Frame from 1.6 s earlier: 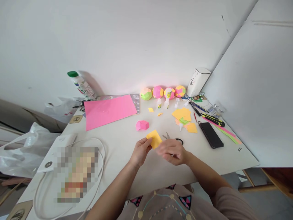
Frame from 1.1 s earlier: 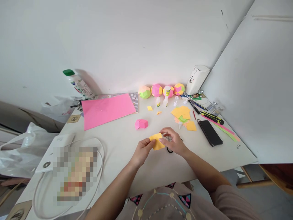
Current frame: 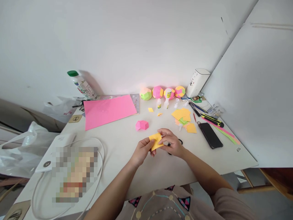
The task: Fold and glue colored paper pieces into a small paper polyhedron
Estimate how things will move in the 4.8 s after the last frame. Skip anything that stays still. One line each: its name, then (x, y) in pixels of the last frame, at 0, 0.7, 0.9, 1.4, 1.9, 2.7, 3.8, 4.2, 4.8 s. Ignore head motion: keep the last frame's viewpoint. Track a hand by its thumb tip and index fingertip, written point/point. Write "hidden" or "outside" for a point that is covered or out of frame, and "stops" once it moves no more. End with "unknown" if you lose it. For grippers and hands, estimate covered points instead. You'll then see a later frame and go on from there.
right hand: (159, 146)/(160, 145) (161, 142)/(163, 144) (162, 139)/(162, 141) (162, 139)/(162, 140) (162, 140)/(162, 141) (161, 140)/(161, 140) (161, 138)/(161, 142) (161, 139)/(163, 143) (162, 138)/(164, 143)

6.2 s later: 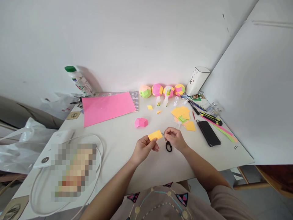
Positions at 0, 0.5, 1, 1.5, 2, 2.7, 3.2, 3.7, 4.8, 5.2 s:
right hand: (165, 136)/(167, 137) (161, 140)/(160, 141) (162, 138)/(162, 139) (165, 134)/(165, 131) (162, 137)/(164, 134) (161, 140)/(161, 142) (162, 140)/(160, 142) (158, 145)/(156, 145) (159, 139)/(162, 139) (159, 139)/(162, 139)

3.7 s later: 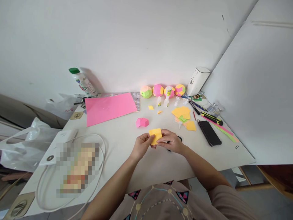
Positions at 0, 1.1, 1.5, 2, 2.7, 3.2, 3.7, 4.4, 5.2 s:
left hand: (155, 134)/(155, 140) (159, 139)/(159, 140) (160, 139)/(160, 141) (161, 139)/(161, 143) (159, 137)/(158, 142) (160, 138)/(159, 142) (160, 139)/(159, 143) (160, 139)/(160, 142) (159, 139)/(157, 140)
right hand: (159, 144)/(157, 144) (160, 138)/(163, 138) (160, 138)/(162, 138) (160, 138)/(163, 138) (159, 136)/(161, 139) (159, 137)/(161, 140) (159, 138)/(162, 142) (160, 137)/(162, 143) (162, 139)/(163, 139)

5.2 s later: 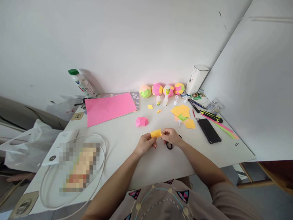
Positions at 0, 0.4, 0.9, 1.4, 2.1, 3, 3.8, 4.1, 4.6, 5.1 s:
yellow folded paper square: (156, 134) (153, 131) (151, 128) (151, 128) (152, 128) (151, 128) (152, 128) (152, 128) (158, 134) (159, 133)
black-handled scissors: (169, 144) (171, 139) (175, 142) (204, 117) (209, 120) stops
small white glue bottle: (179, 124) (179, 124) (179, 124) (179, 124) (179, 124) (178, 124) (173, 114) stops
left hand: (159, 137)/(157, 138) (155, 133)/(152, 136) (153, 132)/(152, 136) (153, 131)/(153, 136) (153, 131)/(153, 135) (153, 132)/(152, 135) (153, 132)/(153, 134) (154, 133)/(153, 135) (159, 138)/(157, 140) (158, 135)/(152, 135)
right hand: (162, 137)/(163, 138) (165, 138)/(164, 134) (179, 143)/(173, 143) (197, 119)/(191, 118) (188, 118)/(185, 118) (182, 124)/(177, 121) (173, 116)/(173, 115) (162, 129)/(162, 129) (159, 138)/(158, 138) (160, 136)/(160, 137)

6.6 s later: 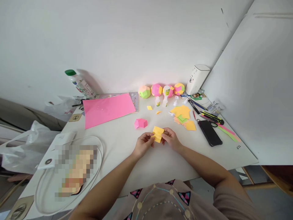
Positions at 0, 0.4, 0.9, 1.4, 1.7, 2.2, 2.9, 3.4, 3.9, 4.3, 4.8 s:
right hand: (161, 134)/(161, 132) (159, 136)/(161, 138) (159, 137)/(157, 142) (159, 141)/(159, 134) (157, 143)/(157, 142) (157, 142)/(157, 142) (159, 138)/(159, 138) (158, 136)/(159, 136) (158, 136)/(159, 136) (158, 136)/(159, 136) (158, 135)/(158, 134)

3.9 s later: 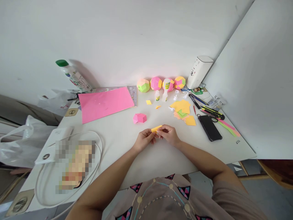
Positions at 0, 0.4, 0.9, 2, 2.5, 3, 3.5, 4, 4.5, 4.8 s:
left hand: (157, 132)/(156, 134) (157, 132)/(156, 135) (155, 131)/(155, 133) (157, 133)/(155, 135) (155, 132)/(152, 135) (156, 133)/(154, 135) (154, 132)/(152, 135) (153, 130)/(151, 133) stops
right hand: (157, 131)/(158, 131) (157, 131)/(158, 131) (157, 130)/(157, 129) (157, 134)/(156, 134) (161, 129)/(163, 130) (158, 131)/(159, 132) (159, 130)/(161, 133) (159, 130)/(162, 132) (161, 131)/(159, 123) (161, 132)/(160, 128)

